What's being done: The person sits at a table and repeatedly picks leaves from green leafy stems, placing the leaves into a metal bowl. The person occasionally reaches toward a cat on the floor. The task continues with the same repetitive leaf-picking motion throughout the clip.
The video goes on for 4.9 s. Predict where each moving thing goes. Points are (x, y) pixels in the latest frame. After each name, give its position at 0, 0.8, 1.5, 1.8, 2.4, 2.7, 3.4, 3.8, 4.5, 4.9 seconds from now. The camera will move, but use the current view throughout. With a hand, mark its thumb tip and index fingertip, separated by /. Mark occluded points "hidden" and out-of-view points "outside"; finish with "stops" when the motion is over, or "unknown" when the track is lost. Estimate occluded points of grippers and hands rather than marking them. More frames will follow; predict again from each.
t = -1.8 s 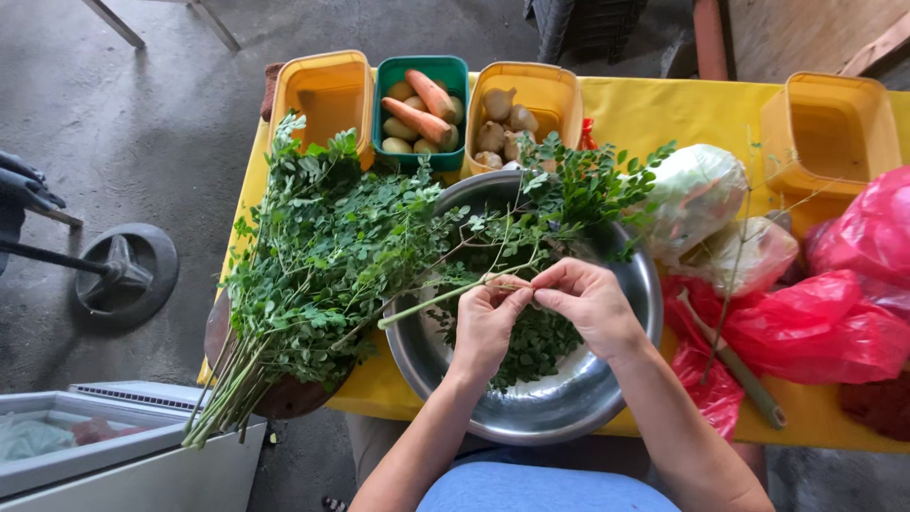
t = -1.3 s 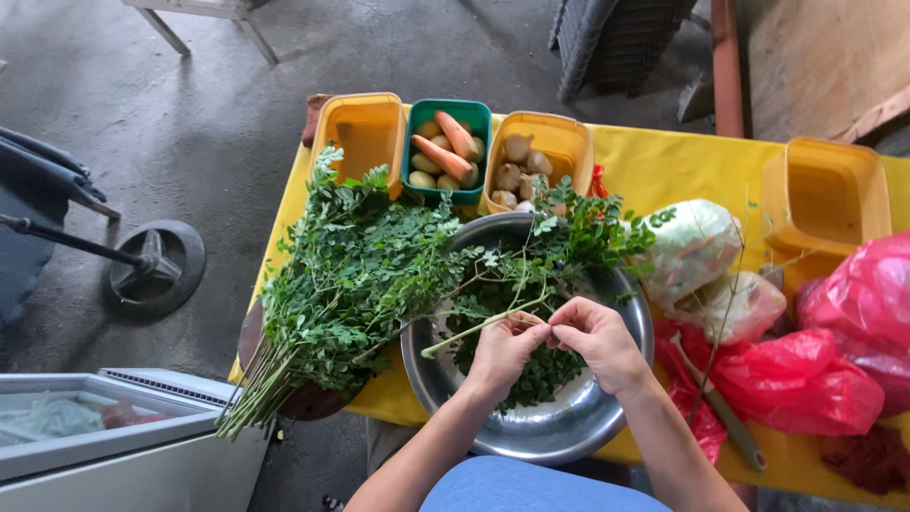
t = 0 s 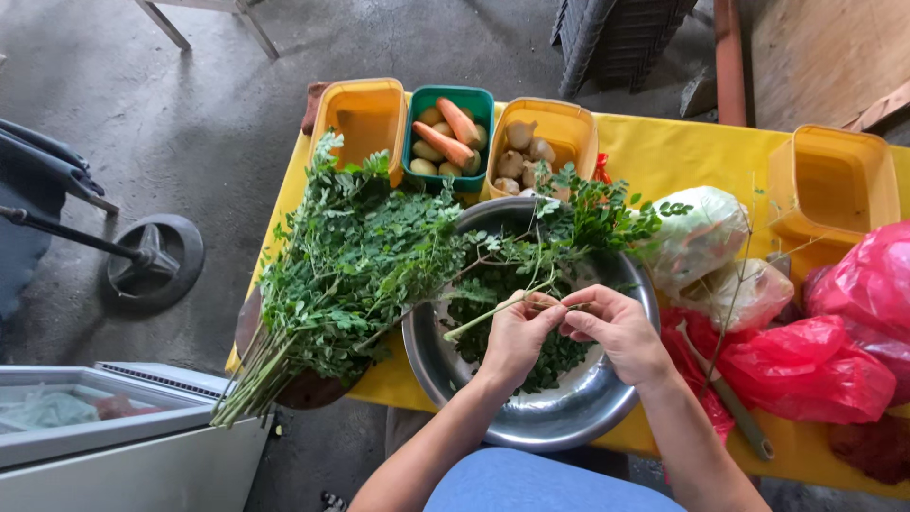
long green moringa stem: (523, 296) (441, 273) (438, 288) (444, 277) (424, 270) (419, 266) (427, 250) (428, 249) (383, 235) (446, 243)
left hand: (560, 308)/(565, 311) (477, 295)/(470, 275) (502, 296)/(504, 290) (515, 305)/(512, 293) (491, 306)/(490, 303) (484, 300)/(483, 296) (485, 280)/(483, 280) (484, 281)/(484, 279) (429, 244)/(428, 238) (475, 283)/(451, 247)
right hand: (573, 316)/(567, 304) (562, 317)/(560, 306) (508, 309)/(510, 303) (524, 308)/(521, 300) (513, 314)/(511, 304) (521, 311)/(521, 301) (541, 306)/(539, 290) (552, 298)/(552, 290) (602, 287)/(603, 281) (590, 294)/(593, 275)

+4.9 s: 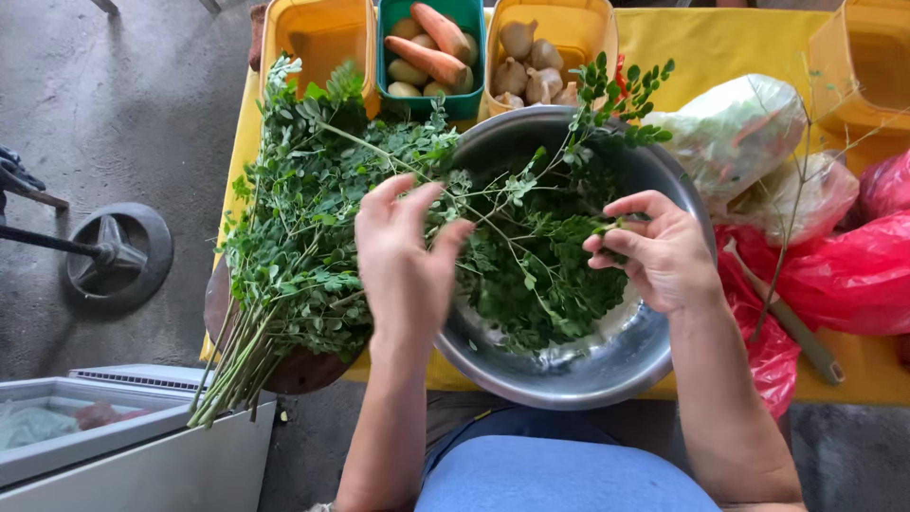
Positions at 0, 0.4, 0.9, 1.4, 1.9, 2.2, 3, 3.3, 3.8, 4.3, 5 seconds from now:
small moringa sprig: (606, 232) (581, 245) (571, 240) (569, 244) (572, 243) (574, 239) (568, 243) (579, 249) (582, 241) (594, 237) (591, 249)
left hand: (474, 232)/(441, 189) (571, 253)/(572, 235) (560, 240)/(560, 238) (552, 235)/(555, 230) (563, 243)/(564, 237) (560, 239)/(560, 234) (554, 240)/(557, 223) (571, 251)/(575, 240) (568, 248)/(570, 240) (593, 274)/(579, 223) (583, 251)/(585, 249)
right hand: (609, 232)/(610, 210) (598, 234)/(569, 206) (565, 258)/(567, 219) (566, 267)/(571, 231) (579, 242)/(579, 238) (586, 237)/(590, 234) (585, 259)/(587, 230) (584, 250)/(584, 237) (589, 244)/(591, 241) (606, 233)/(608, 233) (599, 246)/(598, 245)

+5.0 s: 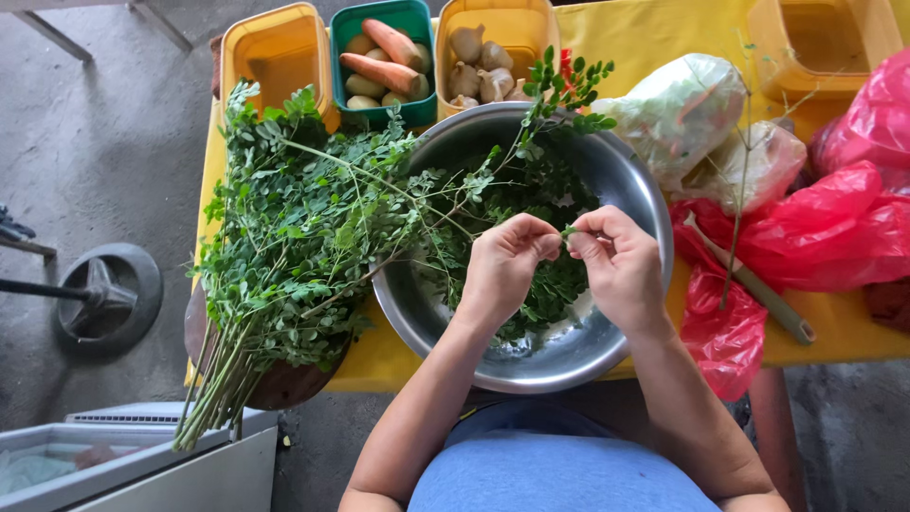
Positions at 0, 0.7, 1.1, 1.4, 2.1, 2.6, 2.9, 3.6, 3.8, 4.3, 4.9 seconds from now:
long green moringa stem: (402, 193) (402, 193) (402, 193) (402, 193) (402, 193) (402, 193) (402, 193) (425, 194) (429, 193) (415, 185) (395, 180)
large pink plastic bag: (867, 125) (867, 125) (867, 125) (867, 125) outside (906, 105) (829, 148) stops
small moringa sprig: (566, 235) (577, 255) hidden hidden hidden hidden hidden hidden hidden hidden hidden
left hand: (558, 237)/(561, 235) (571, 252)/(568, 255) (573, 239)/(575, 240) (681, 264)/(680, 260) outside/(899, 114) (797, 196)/(840, 149) (533, 176)/(527, 177) (505, 233)/(504, 228) (496, 237)/(497, 235) (489, 231)/(488, 230) (456, 219)/(456, 216)
right hand: (573, 231)/(573, 231) (581, 273)/(575, 251) (602, 275)/(608, 243) (697, 282)/(707, 256) outside (903, 129)/outside (635, 191)/(633, 177) (510, 238)/(509, 230) (521, 242)/(519, 234) (523, 241)/(520, 223) (584, 222)/(584, 213)

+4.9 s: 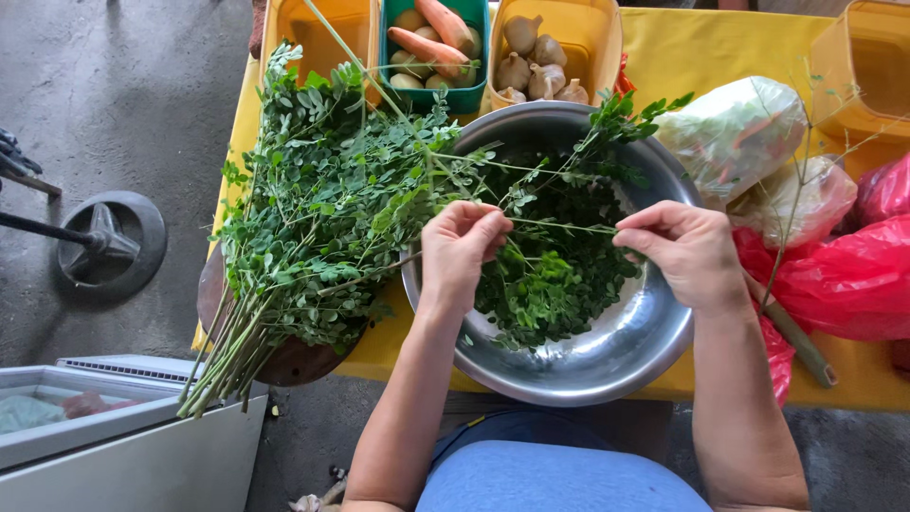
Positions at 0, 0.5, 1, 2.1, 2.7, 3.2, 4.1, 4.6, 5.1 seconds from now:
long green moringa stem: (444, 168) (455, 170) (440, 185) (418, 183) (419, 190) (444, 193) (462, 194) (485, 188) (496, 184)
left hand: (496, 215)/(496, 212) (514, 208)/(512, 206) (505, 214)/(502, 210) (476, 200)/(472, 195) (466, 201)/(461, 195) (498, 202)/(494, 198) (530, 199)/(525, 192) (547, 224)/(545, 223) (531, 208)/(532, 206)
right hand: (625, 232)/(627, 223) (566, 251)/(563, 231) (582, 232)/(582, 222) (597, 223)/(588, 214) (604, 236)/(605, 227) (579, 231)/(571, 211) (544, 226)/(542, 209) (561, 227)/(560, 220) (565, 230)/(564, 226)

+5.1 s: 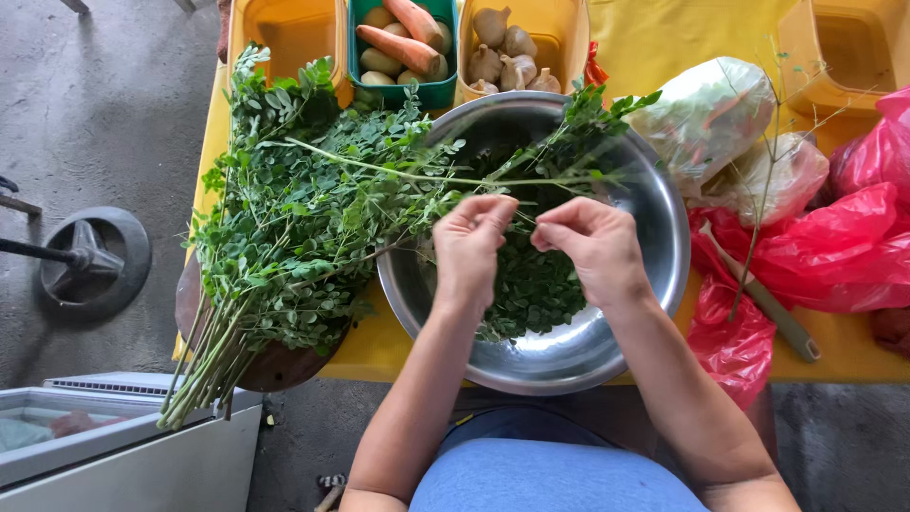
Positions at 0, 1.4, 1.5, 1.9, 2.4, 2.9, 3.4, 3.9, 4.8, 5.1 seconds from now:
long green moringa stem: (469, 182) (466, 138) (470, 133) (465, 125) (628, 165) (818, 158) (774, 148) stops
brownish moringa stem: (485, 207) (485, 207) (485, 207) (485, 207) (485, 207) (485, 207) (462, 227) (434, 250) (481, 216) (474, 213)
left hand: (509, 204)/(511, 203) (484, 175)/(483, 165) (484, 170)/(482, 159) (452, 149)/(448, 140) (685, 191)/(682, 195) (748, 206)/(751, 188) (368, 252)/(372, 249) (427, 281)/(429, 261) (468, 190)/(470, 186) (495, 207)/(495, 197)
right hand: (544, 225)/(543, 221) (517, 208)/(507, 205) (530, 207)/(520, 201) (555, 226)/(554, 222) (515, 217)/(518, 153) (789, 187)/(793, 189) (636, 168)/(631, 163) (467, 232)/(461, 215) (507, 201)/(507, 191) (519, 200)/(514, 192)

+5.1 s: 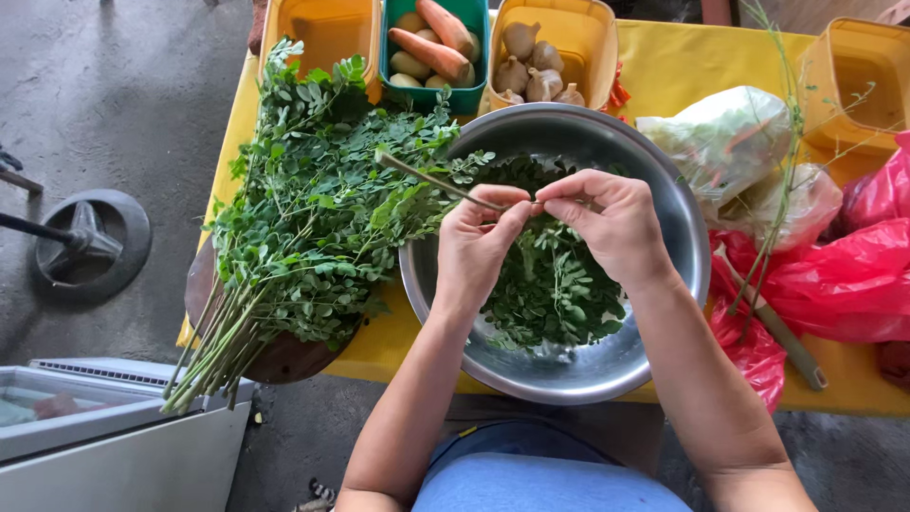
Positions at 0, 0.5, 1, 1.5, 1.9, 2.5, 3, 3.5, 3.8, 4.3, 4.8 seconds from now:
brownish moringa stem: (512, 210) (510, 236) (515, 245) (517, 247) (483, 227) (490, 192) (484, 233) (520, 240) (520, 243) (516, 242) (495, 243)
left hand: (524, 209)/(524, 200) (521, 226)/(518, 223) (525, 234)/(521, 232) (517, 232)/(514, 232) (461, 204)/(463, 205) (507, 236)/(478, 177) (521, 228)/(525, 208) (525, 229)/(525, 220) (533, 233)/(531, 226) (527, 236)/(523, 232) (505, 231)/(501, 228)
right hand: (548, 204)/(543, 195) (532, 225)/(529, 212) (540, 230)/(539, 222) (546, 234)/(543, 225) (582, 211)/(578, 202) (545, 206)/(538, 187) (558, 221)/(536, 193) (541, 236)/(536, 212) (545, 233)/(542, 220) (537, 236)/(546, 214) (565, 231)/(554, 193)

